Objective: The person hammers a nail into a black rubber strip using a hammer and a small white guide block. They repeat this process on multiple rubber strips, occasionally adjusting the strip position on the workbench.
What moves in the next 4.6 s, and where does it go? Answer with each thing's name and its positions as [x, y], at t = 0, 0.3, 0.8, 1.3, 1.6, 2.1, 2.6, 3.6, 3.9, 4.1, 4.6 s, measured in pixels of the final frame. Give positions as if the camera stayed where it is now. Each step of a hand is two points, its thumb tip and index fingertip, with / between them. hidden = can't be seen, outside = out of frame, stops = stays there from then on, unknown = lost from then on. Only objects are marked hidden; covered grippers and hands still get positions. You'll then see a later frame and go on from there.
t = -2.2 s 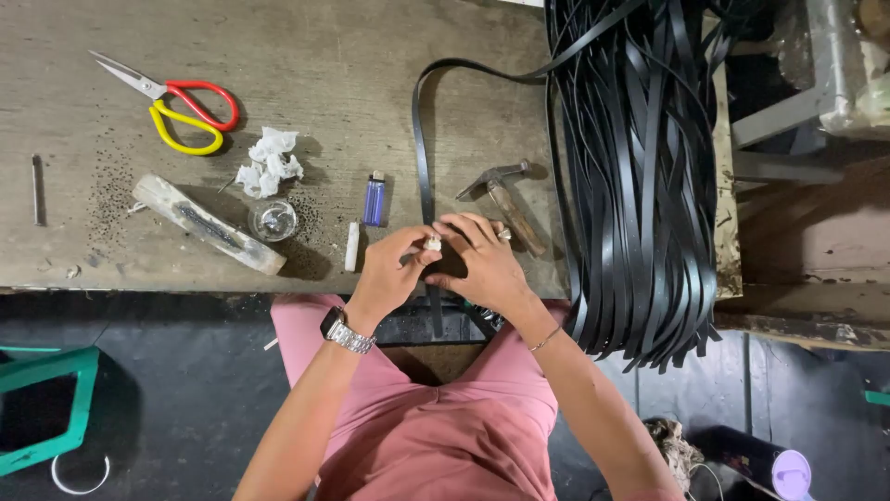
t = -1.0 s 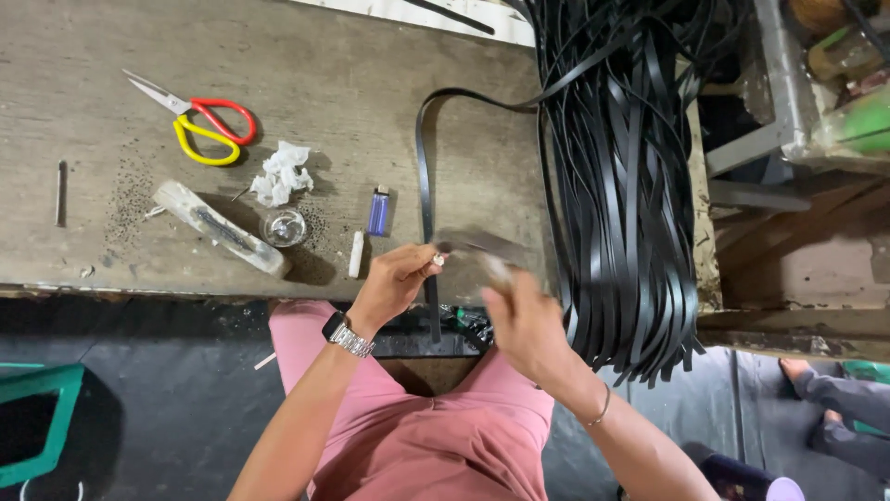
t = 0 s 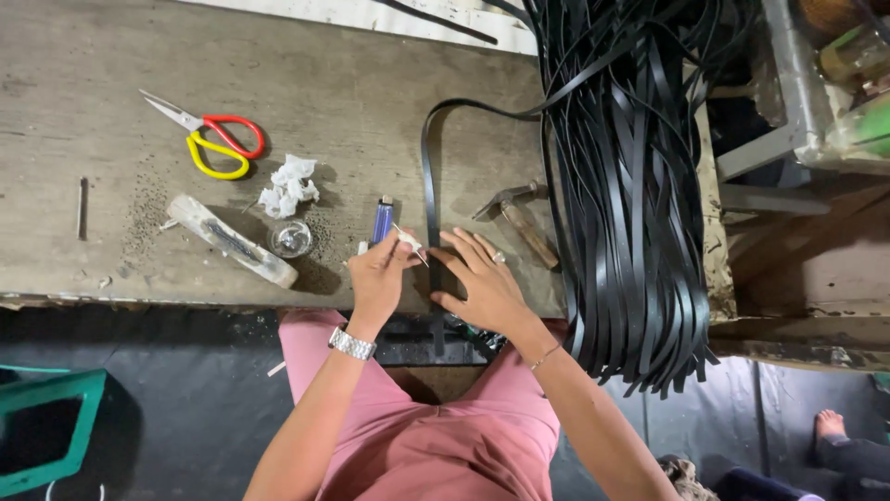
metal punch with white wrapping: [409, 242] [423, 247] [427, 250] [427, 250] [429, 251] [443, 263] [437, 259] [428, 252] [431, 254] [432, 254] [438, 260]
left hand: [408, 242]/[413, 232] [421, 248]/[419, 230] [431, 251]/[432, 239] [432, 251]/[432, 241] [430, 252]/[432, 243] [446, 264]/[452, 262] [435, 260]/[447, 252] [426, 252]/[435, 244] [434, 254]/[440, 244] [435, 254]/[442, 247] [437, 261]/[447, 259]
right hand: [430, 297]/[431, 249] [428, 302]/[434, 249] [427, 302]/[436, 251] [427, 302]/[436, 250] [427, 302]/[436, 251] [519, 239]/[537, 227] [515, 240]/[534, 227] [428, 291]/[438, 254] [426, 292]/[436, 254] [425, 291]/[437, 253] [517, 238]/[542, 209]

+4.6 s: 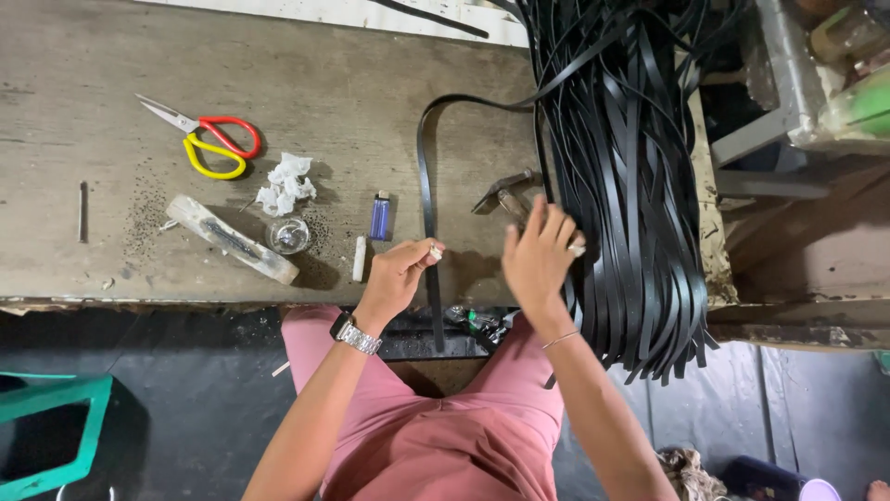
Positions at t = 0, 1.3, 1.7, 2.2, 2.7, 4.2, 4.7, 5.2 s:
claw hammer with wooden handle: [516, 209] [518, 202] [513, 202] [513, 202] [513, 202] [476, 241] [511, 215] [506, 214]
metal punch with white wrapping: [435, 252] [438, 255] [414, 234] [423, 237] [422, 237] [437, 248] stops
left hand: [435, 254]/[444, 251] [437, 254]/[447, 250] [410, 237]/[421, 234] [420, 238]/[418, 221] [421, 240]/[419, 224] [429, 252]/[438, 243] stops
right hand: [514, 229]/[538, 199] [519, 221]/[533, 206] [425, 278]/[424, 236] [424, 289]/[431, 242] [423, 289]/[430, 243] [487, 271]/[505, 281] [506, 238]/[520, 242] [431, 273]/[437, 248]

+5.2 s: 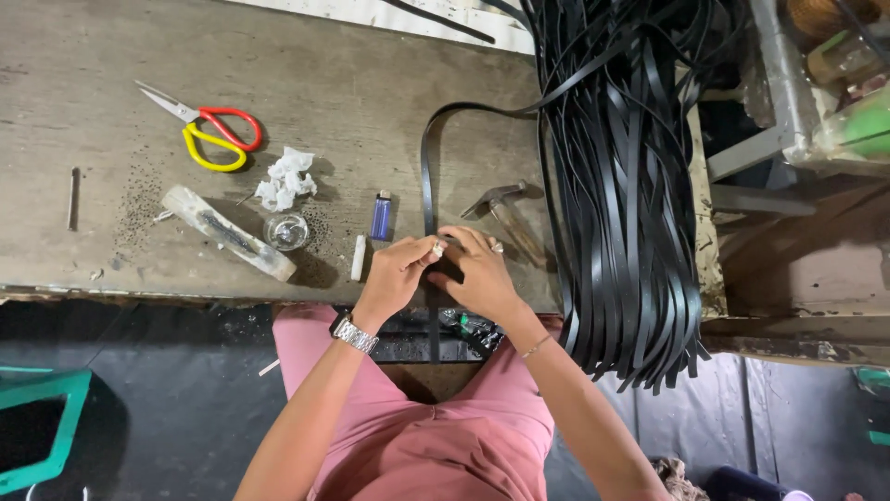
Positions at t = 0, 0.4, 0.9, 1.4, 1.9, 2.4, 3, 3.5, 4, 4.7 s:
claw hammer with wooden handle: [510, 220] [510, 220] [510, 220] [507, 215] [476, 249] [515, 221] [526, 214] stops
metal punch with white wrapping: [438, 249] [417, 236] [425, 238] [435, 249] [436, 256] [436, 251] [432, 245] [427, 242] [429, 241] [434, 252]
single black rubber strip: [458, 106] [460, 114] [459, 113] [460, 115] [461, 118] [462, 117] [467, 115] [468, 126] stops
left hand: [437, 251]/[444, 249] [414, 235]/[414, 218] [424, 241]/[425, 228] [436, 248]/[444, 244] [428, 255]/[441, 248] [434, 254]/[444, 246] [430, 248]/[437, 236] [426, 239]/[421, 223] [433, 243]/[428, 228] [438, 256]/[444, 250]
right hand: [431, 276]/[438, 251] [429, 288]/[431, 251] [429, 291]/[435, 255] [504, 232]/[525, 221] [472, 279]/[484, 261] [510, 240]/[522, 228] [426, 282]/[434, 236] [426, 301]/[436, 251] stops

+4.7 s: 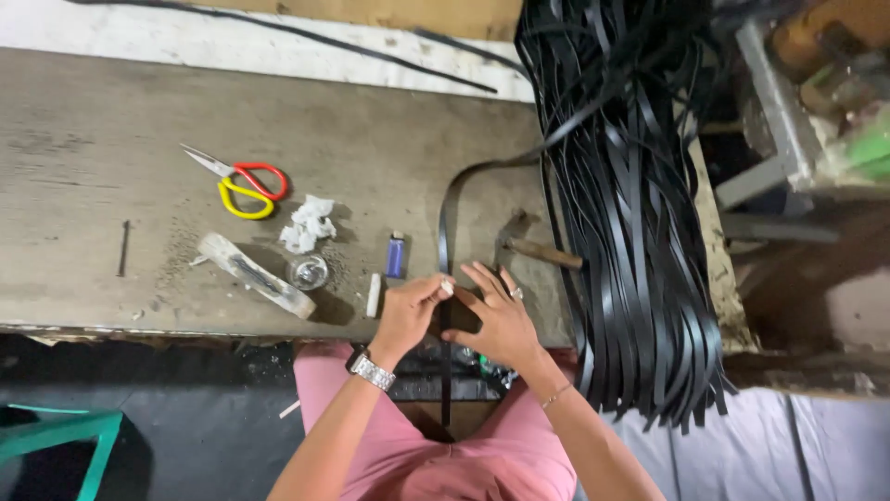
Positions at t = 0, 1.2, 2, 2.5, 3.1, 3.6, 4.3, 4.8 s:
claw hammer with wooden handle: [533, 249] [498, 281] [529, 253] [530, 258] [530, 258] [530, 258] [517, 269] [523, 292]
left hand: [450, 291]/[455, 285] [450, 292]/[455, 296] [454, 293]/[462, 290] [439, 277]/[440, 266] [443, 280]/[445, 274] [449, 282]/[453, 278] [452, 289]/[456, 278] [453, 289]/[454, 288]
right hand: [439, 336]/[450, 288] [494, 307]/[507, 284] [497, 281]/[496, 264] [439, 326]/[447, 287] [441, 327]/[449, 290] [440, 327]/[450, 290] [511, 289]/[522, 290] [518, 323]/[528, 300]

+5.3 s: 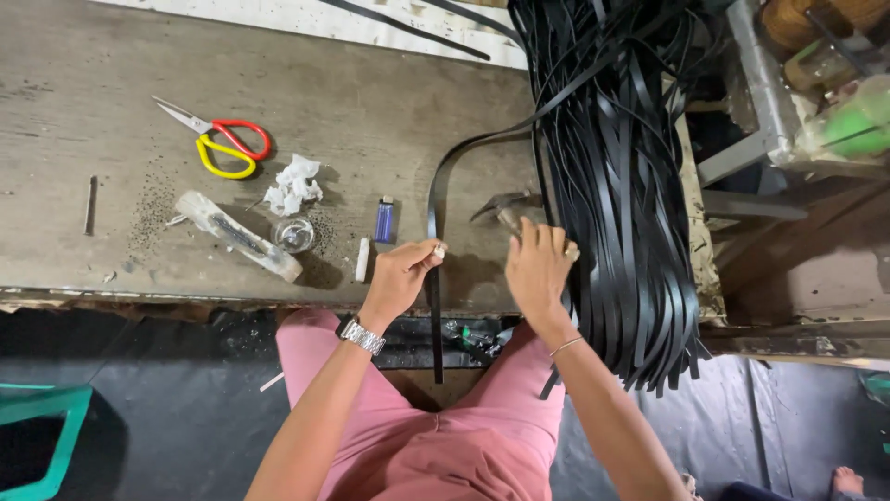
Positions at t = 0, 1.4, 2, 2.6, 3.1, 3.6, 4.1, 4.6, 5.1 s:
claw hammer with wooden handle: [512, 223] [516, 223] [516, 223] [516, 223] [516, 223] [516, 223] [517, 222] [479, 244] [502, 231]
left hand: [442, 254]/[446, 247] [424, 239]/[426, 224] [429, 240]/[431, 229] [432, 248]/[429, 236] [427, 245]/[425, 233] [429, 250]/[428, 239] [443, 252]/[447, 241] [437, 255]/[443, 247] [439, 256]/[446, 254]
right hand: [514, 240]/[522, 222] [431, 300]/[437, 253] [429, 300]/[436, 254] [429, 300]/[435, 252] [429, 300]/[436, 253] [429, 300]/[437, 256] [515, 238]/[534, 238] [480, 273]/[498, 281] [499, 256]/[515, 262]

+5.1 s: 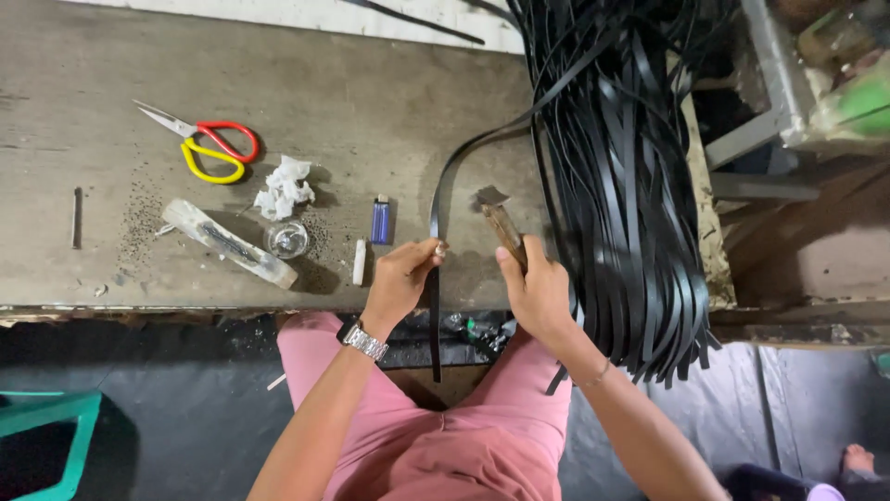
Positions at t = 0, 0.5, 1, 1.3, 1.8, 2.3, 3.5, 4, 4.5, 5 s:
metal punch with white wrapping: [439, 250] [422, 242] [370, 320] [356, 341] [351, 332] [361, 333] [421, 239] [424, 241] [432, 245] [436, 249]
left hand: [438, 254]/[446, 253] [422, 241]/[425, 231] [364, 324]/[367, 307] [348, 342]/[355, 326] [346, 336]/[352, 319] [354, 335]/[362, 320] [421, 240]/[421, 226] [425, 241]/[426, 229] [439, 252]/[436, 239] [444, 256]/[441, 241]
right hand: [500, 253]/[517, 258] [429, 283]/[438, 244] [444, 274]/[444, 246] [417, 310]/[412, 261] [418, 322]/[401, 296] [452, 273]/[450, 245] [431, 300]/[435, 250] [433, 300]/[435, 251] [433, 302]/[437, 255] [508, 236]/[516, 217]

